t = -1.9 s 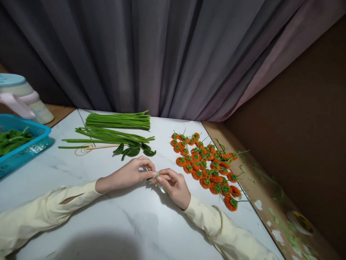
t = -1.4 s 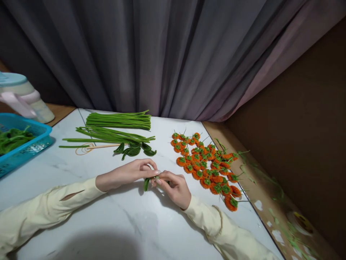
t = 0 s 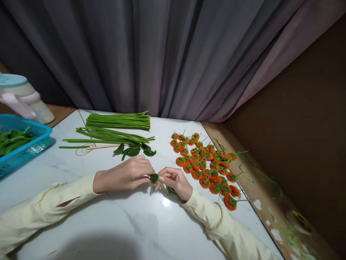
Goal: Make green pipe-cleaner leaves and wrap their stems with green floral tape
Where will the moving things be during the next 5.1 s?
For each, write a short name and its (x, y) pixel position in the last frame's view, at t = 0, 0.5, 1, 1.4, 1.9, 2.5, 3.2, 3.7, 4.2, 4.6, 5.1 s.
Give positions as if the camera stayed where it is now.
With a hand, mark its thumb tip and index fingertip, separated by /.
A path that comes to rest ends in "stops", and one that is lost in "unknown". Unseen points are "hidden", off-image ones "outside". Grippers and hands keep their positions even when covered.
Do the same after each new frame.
green pipe-cleaner leaf: (154, 178) (153, 174) (154, 166) (152, 173) (150, 174) hidden hidden hidden hidden hidden hidden
green floral tape roll: (171, 190) (171, 191) (170, 191) (169, 191) (168, 191) (168, 192) (168, 192) (167, 190) (166, 187) (176, 182) hidden
left hand: (153, 180)/(153, 182) (153, 175)/(147, 181) (155, 174)/(157, 158) (147, 172)/(154, 179) (154, 177)/(154, 180) (157, 175)/(153, 184) (155, 174)/(151, 183) (153, 176)/(151, 183) (153, 178)/(150, 182) (152, 179)/(150, 182) (153, 175)/(151, 182)
right hand: (159, 178)/(158, 180) (159, 179)/(157, 181) (158, 179)/(158, 182) (158, 179)/(158, 182) (158, 179)/(159, 181) (157, 180)/(157, 180) (155, 181)/(156, 182) (154, 181)/(154, 183) (156, 183)/(155, 186) (156, 183)/(154, 186) (153, 182)/(151, 181)

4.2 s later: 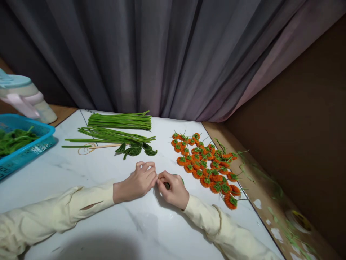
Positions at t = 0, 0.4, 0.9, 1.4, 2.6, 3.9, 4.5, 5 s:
green floral tape roll: (168, 186) (178, 180) hidden hidden hidden hidden hidden hidden
left hand: (155, 177)/(152, 181) (155, 177)/(153, 181) (155, 174)/(153, 181) (155, 175)/(153, 181) (155, 174)/(153, 180) (156, 168)/(153, 179) (159, 171)/(153, 181) (157, 174)/(153, 183)

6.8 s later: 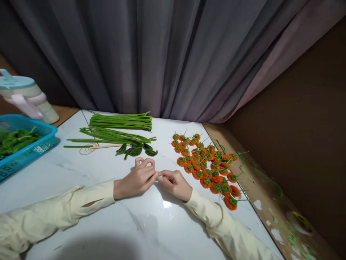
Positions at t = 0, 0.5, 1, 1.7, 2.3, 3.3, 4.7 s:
green pipe-cleaner leaf: hidden hidden hidden hidden hidden (156, 168) (155, 176)
left hand: (156, 172)/(153, 179) (157, 173)/(154, 181) (158, 172)/(154, 180) (157, 173)/(153, 181) (157, 172)/(154, 180) (153, 162)/(152, 170) (153, 169)/(154, 171)
right hand: (158, 178)/(154, 179) (159, 179)/(158, 186) (159, 179)/(155, 182) (159, 178)/(154, 181) (159, 177)/(154, 180) (159, 173)/(157, 164) (160, 177)/(151, 173)

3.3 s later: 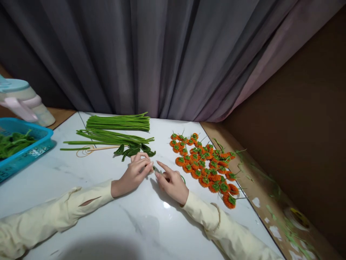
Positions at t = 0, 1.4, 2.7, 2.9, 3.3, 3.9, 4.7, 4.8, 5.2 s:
green pipe-cleaner leaf: (154, 169) (153, 177) (152, 177) (152, 174) (156, 185) (157, 178) (156, 179) (155, 181) (158, 180)
green floral tape roll: (168, 180) (177, 181) stops
left hand: (151, 162)/(150, 171) (150, 170)/(152, 171) (147, 170)/(143, 173) (148, 164)/(147, 168) (152, 172)/(154, 175) (159, 169)/(152, 175) (156, 172)/(153, 175) (156, 176)/(152, 180) (150, 184)/(146, 189)
right hand: (157, 174)/(155, 164) (158, 178)/(149, 173) (161, 184)/(150, 176) (157, 185)/(154, 170) (160, 175)/(156, 179) (156, 181)/(156, 181) (156, 181)/(155, 183) (158, 182)/(154, 184) (158, 187)/(153, 189)

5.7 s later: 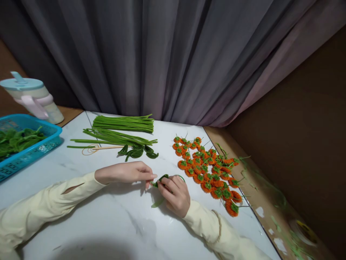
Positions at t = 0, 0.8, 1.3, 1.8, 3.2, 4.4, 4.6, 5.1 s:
green pipe-cleaner leaf: (161, 180) (152, 187) (149, 191) (152, 196) (148, 174) (154, 175) (155, 178) (153, 179)
green floral tape roll: (178, 183) (178, 183) (178, 183) (178, 183) (178, 183) (173, 195) stops
left hand: (159, 179)/(149, 190) (161, 173)/(146, 183) (160, 178)/(155, 191) (148, 220)/(169, 198) (150, 181)/(148, 185) (155, 179)/(147, 181) (155, 182)/(149, 182) (153, 179)/(155, 178)
right hand: (165, 188)/(155, 187) (159, 189)/(155, 180) (180, 196)/(177, 209) outside (160, 215)/(155, 207) (159, 172)/(159, 177) (155, 176)/(157, 182) (158, 174)/(158, 181)

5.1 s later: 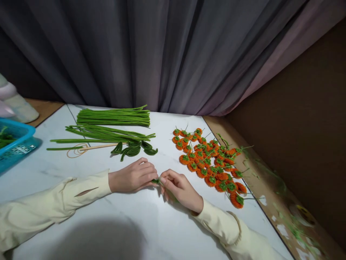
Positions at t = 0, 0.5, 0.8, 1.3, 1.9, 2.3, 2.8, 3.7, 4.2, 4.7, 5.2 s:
green pipe-cleaner leaf: (155, 181) (150, 172) (149, 175) (146, 173) (148, 178) (148, 179) (147, 179) (144, 172) (156, 173) (155, 175) (157, 183)
left hand: (155, 183)/(157, 181) (155, 174)/(159, 175) (161, 176)/(163, 180) (157, 174)/(162, 174) (159, 179)/(164, 178) (160, 178)/(165, 179) (157, 177)/(159, 178) (158, 171)/(155, 176) (157, 168)/(162, 163) (155, 177)/(162, 168) (159, 187)/(163, 173)
right hand: (161, 178)/(161, 184) (164, 174)/(164, 181) (165, 175)/(169, 174) (164, 178)/(170, 174) (164, 178)/(170, 175) (164, 178)/(170, 176) (164, 177)/(170, 176) (166, 177)/(174, 174) (167, 175)/(171, 170) (166, 177)/(167, 171) (165, 179)/(168, 175)

